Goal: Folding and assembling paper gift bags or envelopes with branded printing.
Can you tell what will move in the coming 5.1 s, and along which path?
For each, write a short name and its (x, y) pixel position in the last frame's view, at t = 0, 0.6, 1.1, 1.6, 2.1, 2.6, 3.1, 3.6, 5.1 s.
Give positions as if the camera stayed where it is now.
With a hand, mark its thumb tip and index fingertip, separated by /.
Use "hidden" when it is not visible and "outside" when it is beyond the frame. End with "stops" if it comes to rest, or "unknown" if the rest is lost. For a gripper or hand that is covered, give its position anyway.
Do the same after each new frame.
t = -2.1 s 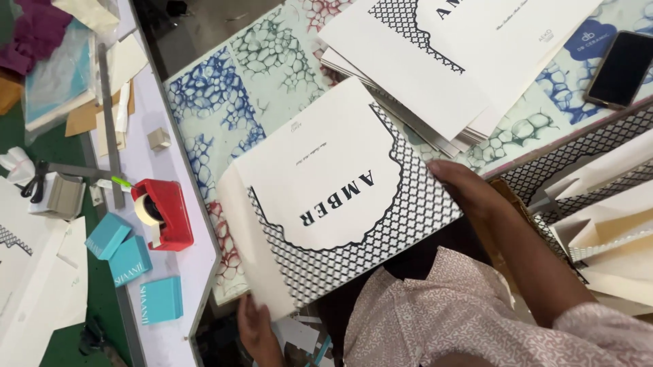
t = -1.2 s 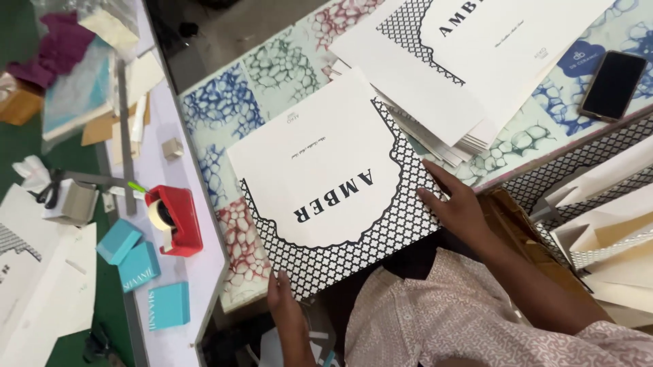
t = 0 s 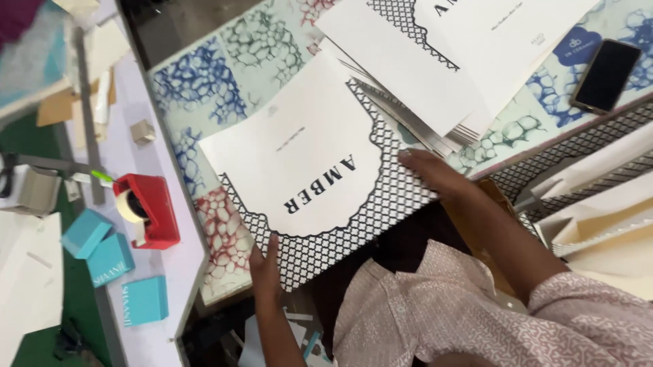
white AMBER paper bag with black lattice pattern: (314, 171) (311, 179) (318, 185) (323, 191) (321, 185) (323, 175) (320, 189) (313, 181) (320, 191)
left hand: (274, 237)/(262, 231) (308, 229)/(284, 208) (276, 165)/(249, 149) (282, 170)/(256, 152) (279, 166)/(258, 150) (319, 167)/(297, 166) (360, 143)/(351, 121) (327, 213)/(294, 195) (279, 249)/(259, 241)
right hand: (402, 159)/(399, 161) (355, 180)/(353, 151) (350, 178)/(349, 144) (318, 127)/(333, 94) (333, 146)/(335, 118) (368, 183)/(370, 156) (377, 189)/(384, 165) (372, 180)/(381, 154) (390, 197)/(400, 166)

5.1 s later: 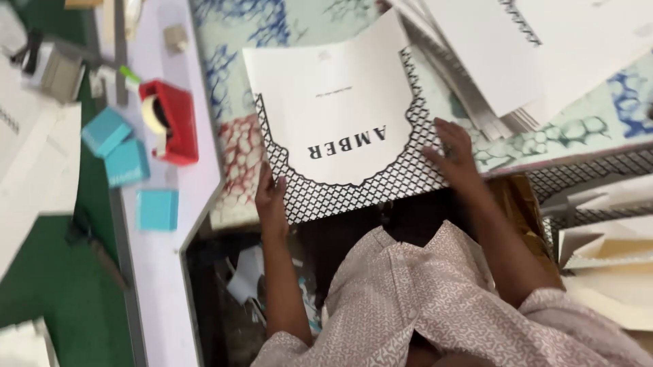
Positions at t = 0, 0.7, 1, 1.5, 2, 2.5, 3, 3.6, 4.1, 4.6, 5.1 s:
white AMBER paper bag with black lattice pattern: (344, 124) (344, 93) (331, 95) (327, 77) (302, 103) (201, 51) (320, 132) (341, 147) (353, 144) (354, 139) (345, 139)
left hand: (287, 176)/(267, 164) (269, 178)/(261, 166) (279, 180)/(279, 173) (277, 183)/(269, 170) (255, 175)/(254, 166) (227, 196)/(219, 188) (334, 204)/(346, 179) (352, 137)/(323, 83) (362, 141)/(324, 84) (371, 135)/(327, 78) (341, 129)/(338, 113)
right hand: (420, 149)/(441, 117) (438, 144)/(458, 112) (451, 134)/(459, 116) (450, 129)/(463, 111) (456, 142)/(462, 127) (565, 107)/(539, 138) (511, 102)/(491, 126) (439, 140)/(446, 117) (419, 116)/(427, 104) (382, 114)/(385, 75) (357, 175)/(338, 125)

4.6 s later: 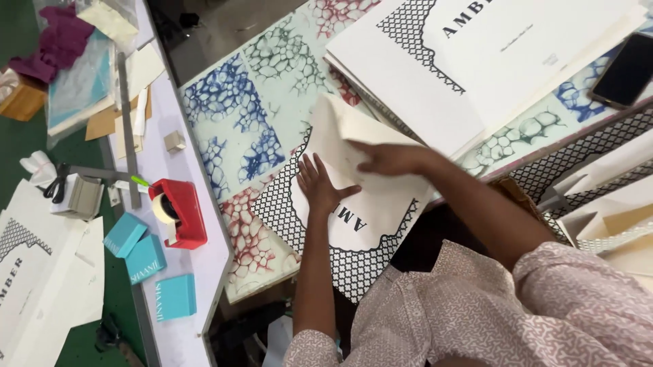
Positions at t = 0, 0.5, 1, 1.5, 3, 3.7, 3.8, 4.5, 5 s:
white AMBER paper bag with black lattice pattern: (345, 199) (335, 200) (335, 206) (331, 208) (317, 190) (325, 177) (323, 180) (313, 186) (312, 188)
left hand: (361, 192)/(311, 155) (330, 192)/(326, 180) (365, 225)/(354, 206) (334, 185)/(308, 160) (399, 221)/(388, 201) (397, 215)/(385, 191) (395, 217)/(387, 194) (388, 221)/(382, 196) (377, 231)/(375, 208)
right hand: (358, 172)/(354, 141) (351, 229)/(323, 190) (348, 231)/(323, 193) (355, 258)/(334, 228) (383, 247)/(379, 232) (389, 231)/(386, 214) (393, 233)/(388, 219) (405, 200)/(401, 190) (398, 210)/(396, 205)

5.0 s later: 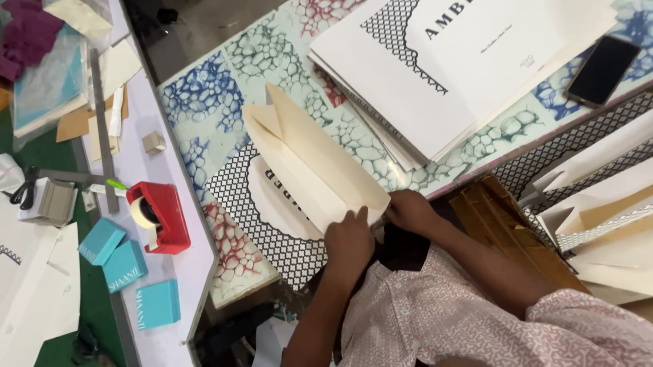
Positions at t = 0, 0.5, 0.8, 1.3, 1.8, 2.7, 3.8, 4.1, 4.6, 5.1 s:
white AMBER paper bag with black lattice pattern: (298, 192) (302, 196) (300, 193) (293, 187) (287, 185) (285, 175) (335, 244) (345, 218) (346, 226) (356, 211)
left hand: (365, 233)/(363, 210) (380, 241)/(378, 215) (368, 242)/(366, 236) (348, 236)/(349, 238) (340, 206)/(324, 183) (313, 201)/(306, 179) (289, 169)/(292, 153) (304, 153)/(301, 142) (311, 154)/(313, 150) (321, 152)/(325, 131)
right hand: (386, 211)/(383, 207) (408, 207)/(387, 189) (387, 228)/(382, 222) (386, 210)/(384, 206) (340, 194)/(330, 166) (311, 175)/(309, 155) (314, 172)/(305, 162) (315, 147)/(321, 138) (330, 143)/(336, 136) (339, 125)/(341, 121)

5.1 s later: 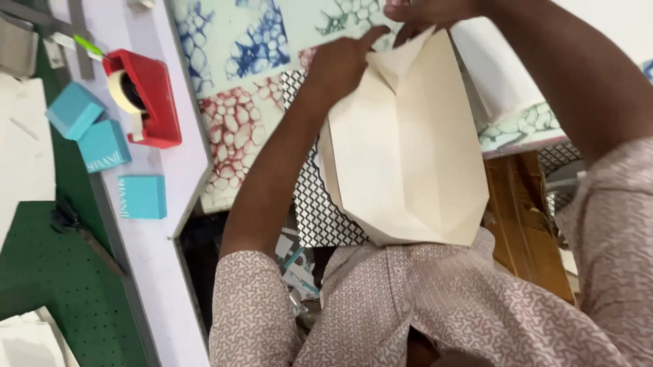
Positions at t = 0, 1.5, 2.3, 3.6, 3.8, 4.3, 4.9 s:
white AMBER paper bag with black lattice pattern: (386, 145) (385, 134) (377, 149) (362, 148) stops
left hand: (366, 60)/(380, 31) (337, 34)/(340, 32) (329, 70)/(330, 56) (352, 82)/(352, 69) (350, 110)/(346, 79) (355, 120)/(351, 79) (357, 112)/(357, 73)
right hand: (399, 28)/(399, 22) (392, 38)/(399, 26) (368, 121)/(375, 87) (357, 122)/(358, 86) (364, 114)/(361, 79) (370, 98)/(359, 71) (375, 110)/(363, 79)

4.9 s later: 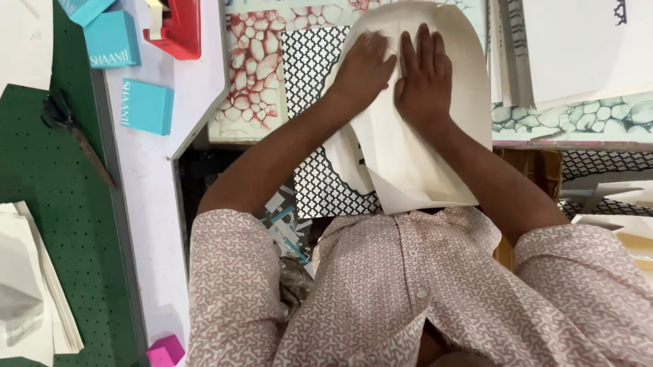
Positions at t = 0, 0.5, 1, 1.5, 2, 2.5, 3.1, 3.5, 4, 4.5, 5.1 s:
white AMBER paper bag with black lattice pattern: (386, 117) (386, 126) (389, 118) (384, 137) (376, 144) (365, 142) (370, 136) (375, 136) (354, 101) (358, 70) (359, 91)
left hand: (388, 78)/(400, 34) (394, 105)/(395, 44) (407, 93)/(385, 35) (406, 91)/(399, 45) (400, 91)/(390, 39) (392, 92)/(390, 49) (390, 95)/(389, 46) (390, 114)/(374, 57) (320, 20)/(311, 9) (284, 40)/(275, 30) (365, 40)/outside
right hand: (409, 79)/(407, 40) (415, 61)/(416, 46) (420, 57)/(428, 22) (410, 54)/(406, 22) (413, 62)/(410, 25) (406, 76)/(420, 35) (397, 91)/(403, 50) (430, 83)/(446, 40) (419, 106)/(433, 71) (383, 129)/(392, 99) (405, 110)/(395, 80)

